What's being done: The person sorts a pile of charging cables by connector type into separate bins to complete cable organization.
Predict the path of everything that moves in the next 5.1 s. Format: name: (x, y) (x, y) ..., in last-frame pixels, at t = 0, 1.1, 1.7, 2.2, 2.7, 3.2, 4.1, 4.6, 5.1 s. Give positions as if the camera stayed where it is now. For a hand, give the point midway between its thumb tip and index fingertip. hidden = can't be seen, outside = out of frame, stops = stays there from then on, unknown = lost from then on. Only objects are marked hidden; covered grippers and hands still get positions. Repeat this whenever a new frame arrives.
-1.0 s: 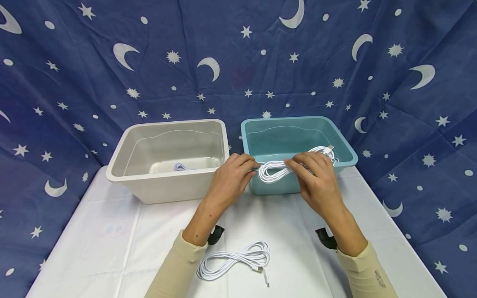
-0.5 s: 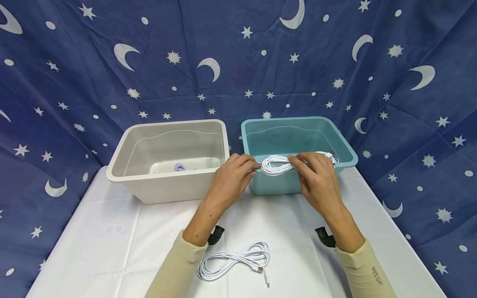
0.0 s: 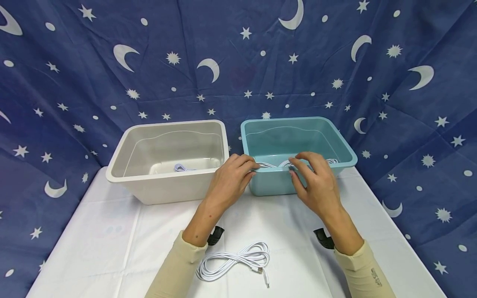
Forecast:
coiled white charging cable: (236, 259) (236, 259) (236, 259) (236, 259) (236, 259) (234, 261) (240, 247) (252, 229) (263, 213)
right hand: (290, 166) (263, 188) (244, 208) (234, 233) (237, 258) (237, 259) (246, 244) (259, 225) (268, 211)

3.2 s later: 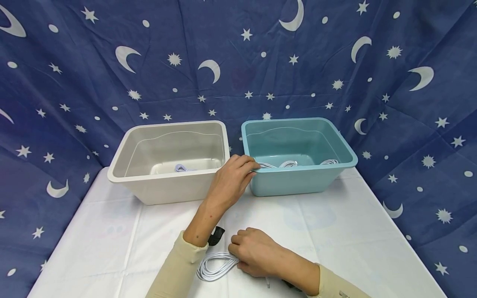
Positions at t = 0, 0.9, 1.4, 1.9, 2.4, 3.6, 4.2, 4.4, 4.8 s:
coiled white charging cable: (234, 261) (240, 247) (252, 229) (264, 213) (273, 199) (297, 162) hidden hidden hidden
right hand: (237, 259) (247, 244) (259, 226) (269, 212) (277, 198) (301, 161) (299, 160) stops

